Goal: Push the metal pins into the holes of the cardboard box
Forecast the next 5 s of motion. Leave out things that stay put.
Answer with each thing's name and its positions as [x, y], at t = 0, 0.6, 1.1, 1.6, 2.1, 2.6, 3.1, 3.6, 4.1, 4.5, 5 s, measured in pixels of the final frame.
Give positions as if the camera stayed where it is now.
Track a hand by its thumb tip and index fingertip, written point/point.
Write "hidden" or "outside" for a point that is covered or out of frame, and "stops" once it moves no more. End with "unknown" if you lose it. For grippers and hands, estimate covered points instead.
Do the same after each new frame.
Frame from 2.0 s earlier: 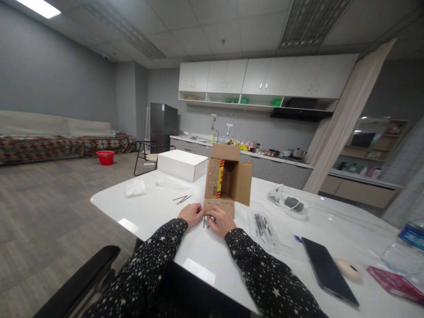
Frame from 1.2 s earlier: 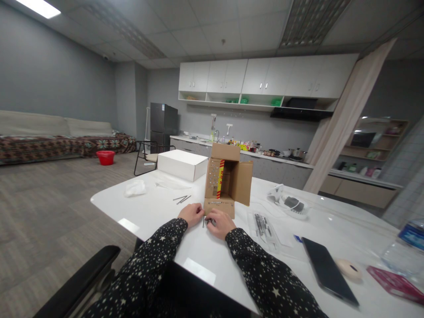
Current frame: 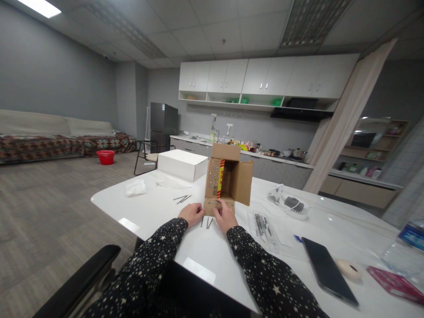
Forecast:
right hand: [216, 210]/[216, 200] [222, 207]/[225, 197] [222, 208]/[224, 199] [222, 208]/[222, 204] [221, 209]/[221, 208] [220, 209]/[218, 204] [219, 210]/[216, 203] [221, 210]/[218, 200] stops

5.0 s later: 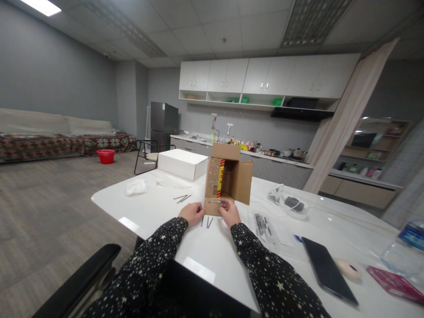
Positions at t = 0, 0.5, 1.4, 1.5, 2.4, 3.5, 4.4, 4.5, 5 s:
thin dark metal pin: [217, 202] [216, 202] [216, 202] [216, 202] [214, 202] [214, 203] [216, 205] [216, 206] [210, 216]
right hand: [221, 208]/[220, 202] [221, 208]/[221, 202] [220, 208]/[221, 200] [220, 208]/[220, 200] [221, 204]/[221, 199] [222, 204]/[220, 199] [219, 204]/[217, 204] [217, 205]/[216, 205] [210, 215]/[210, 214]

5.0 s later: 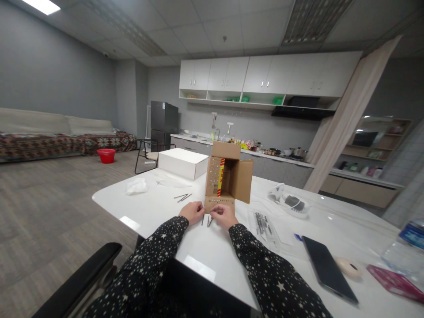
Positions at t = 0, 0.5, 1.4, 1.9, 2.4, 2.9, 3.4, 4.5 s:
right hand: [211, 214]/[211, 213] [211, 218]/[210, 217] [210, 218]/[208, 218] [209, 220]/[206, 221] [209, 220]/[206, 221] [210, 218]/[207, 218] [217, 211]/[217, 199] [218, 211]/[219, 201]

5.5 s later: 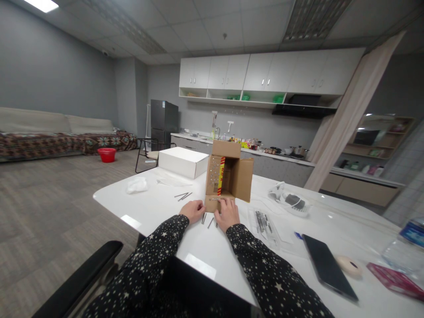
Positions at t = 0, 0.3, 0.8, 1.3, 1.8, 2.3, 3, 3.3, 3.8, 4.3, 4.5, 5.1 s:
right hand: [218, 210]/[219, 201] [218, 210]/[218, 200] [218, 210]/[218, 199] [219, 208]/[219, 199] [219, 205]/[219, 199] stops

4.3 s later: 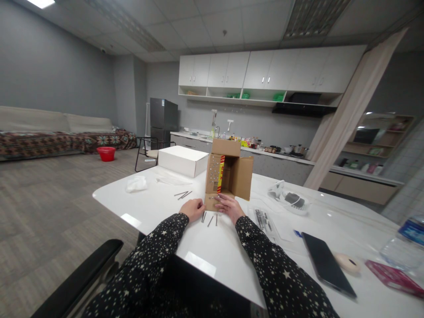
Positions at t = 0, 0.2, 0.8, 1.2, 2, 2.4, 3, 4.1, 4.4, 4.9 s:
right hand: [221, 201]/[219, 195] [220, 202]/[218, 194] [221, 201]/[218, 194] [221, 201]/[218, 195] [221, 200]/[218, 195] [222, 201]/[218, 195] [222, 200]/[218, 196] [219, 202]/[222, 201] [219, 203]/[222, 202] [219, 205]/[219, 204]

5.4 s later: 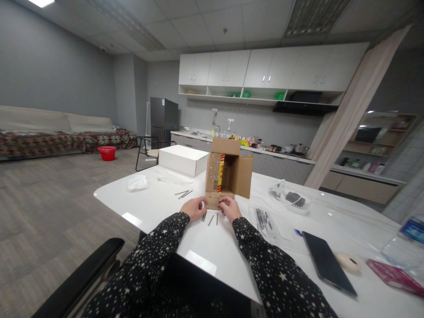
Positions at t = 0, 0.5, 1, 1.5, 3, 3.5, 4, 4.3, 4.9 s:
thin dark metal pin: [213, 204] [211, 206] [212, 206] [212, 205] [212, 205] [214, 205] [210, 211] [208, 215] [208, 216]
right hand: [220, 204]/[220, 203] [216, 206]/[216, 204] [217, 206]/[216, 204] [218, 205]/[217, 203] [218, 205]/[217, 204] [217, 205]/[217, 203] [212, 213]/[210, 212] [210, 218]/[207, 217] [212, 210]/[209, 210]

